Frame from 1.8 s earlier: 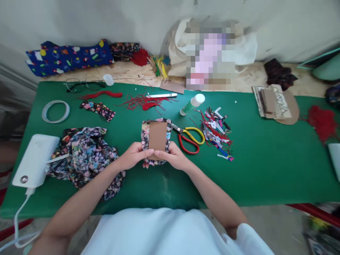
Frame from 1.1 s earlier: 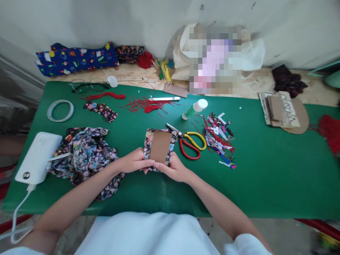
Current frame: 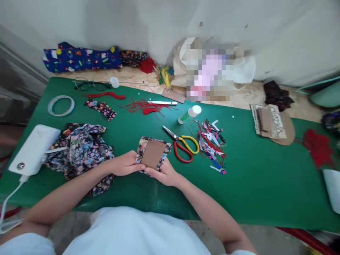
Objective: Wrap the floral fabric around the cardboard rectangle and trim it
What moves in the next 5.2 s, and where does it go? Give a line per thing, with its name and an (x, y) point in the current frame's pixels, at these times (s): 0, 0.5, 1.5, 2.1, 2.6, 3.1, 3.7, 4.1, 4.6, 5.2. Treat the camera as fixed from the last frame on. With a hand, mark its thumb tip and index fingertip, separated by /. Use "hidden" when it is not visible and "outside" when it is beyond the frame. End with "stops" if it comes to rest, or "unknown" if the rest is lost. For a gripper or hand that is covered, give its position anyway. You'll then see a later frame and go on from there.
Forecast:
cardboard rectangle with floral fabric: (153, 154) (155, 155) (151, 159) (150, 165) (149, 168) (150, 174) (146, 178) stops
left hand: (147, 167)/(147, 170) (149, 171)/(139, 174) (149, 166)/(149, 165) (148, 165)/(146, 171) (148, 167)/(135, 169) (149, 165)/(141, 168) (150, 164)/(138, 167) (149, 163)/(137, 167) (149, 163)/(138, 167) (149, 165)/(140, 168)
right hand: (146, 169)/(143, 169) (149, 166)/(142, 159) (148, 167)/(140, 162) (147, 171)/(146, 172) (148, 168)/(141, 163) (148, 165)/(157, 170) (147, 166)/(157, 172) (148, 161)/(162, 166) (148, 162)/(152, 165) (147, 165)/(160, 168)

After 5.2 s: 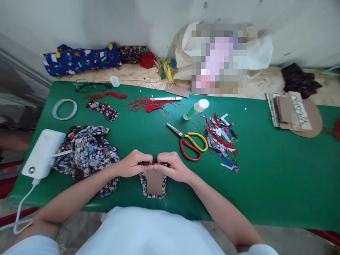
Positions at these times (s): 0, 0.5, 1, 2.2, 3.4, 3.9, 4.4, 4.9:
cardboard rectangle with floral fabric: (154, 180) (152, 163) (155, 157) (158, 148) (156, 150) (152, 164) (156, 153) (157, 153)
left hand: (154, 166)/(145, 169) (146, 149)/(140, 156) (152, 161)/(153, 162) (151, 157)/(138, 165) (150, 152)/(151, 156) (144, 163)/(152, 160) (138, 149)/(142, 150) (151, 153)/(146, 161)
right hand: (152, 166)/(166, 169) (155, 159)/(160, 166) (155, 161)/(155, 166) (154, 161)/(157, 167) (152, 170)/(162, 174) (172, 145)/(153, 157) (160, 153)/(162, 160) (163, 151)/(168, 161)

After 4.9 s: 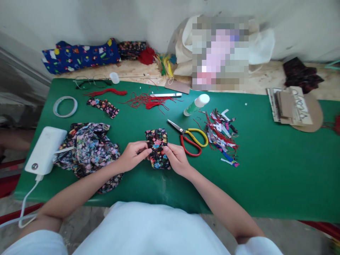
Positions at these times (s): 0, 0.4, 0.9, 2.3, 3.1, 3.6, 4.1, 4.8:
cardboard rectangle with floral fabric: (158, 149) (160, 150) (158, 150) (158, 150) (154, 153) (155, 153) (157, 155) (157, 159)
left hand: (152, 149)/(147, 156) (156, 151)/(153, 149) (155, 150)/(153, 148) (154, 151)/(155, 146) (153, 152)/(154, 132) (152, 149)/(156, 136) (147, 151)/(154, 139) (155, 159)/(159, 151)
right hand: (164, 146)/(169, 156) (165, 147)/(170, 158) (160, 148)/(171, 157) (160, 149)/(168, 157) (157, 161)/(154, 160) (164, 144)/(163, 140) (170, 142)/(166, 145) (167, 143)/(162, 144)

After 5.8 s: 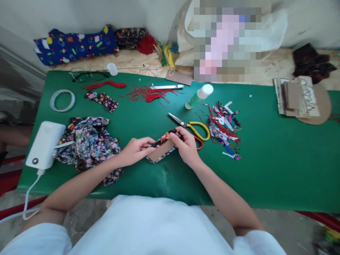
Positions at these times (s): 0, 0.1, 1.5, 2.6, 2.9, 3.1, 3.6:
cardboard rectangle with floral fabric: (161, 148) (161, 147) (143, 156) (143, 159) stops
scissors with red and yellow handles: (191, 130) (191, 130) (191, 126) (170, 150) stops
left hand: (155, 149)/(157, 146) (155, 148)/(157, 145) (150, 136)/(152, 143) (152, 144)/(156, 149) stops
right hand: (169, 133)/(170, 137) (170, 132)/(171, 136) (195, 133)/(194, 123) (163, 153)/(170, 145) (162, 153)/(170, 147) (161, 154)/(173, 151) (162, 155)/(176, 154)

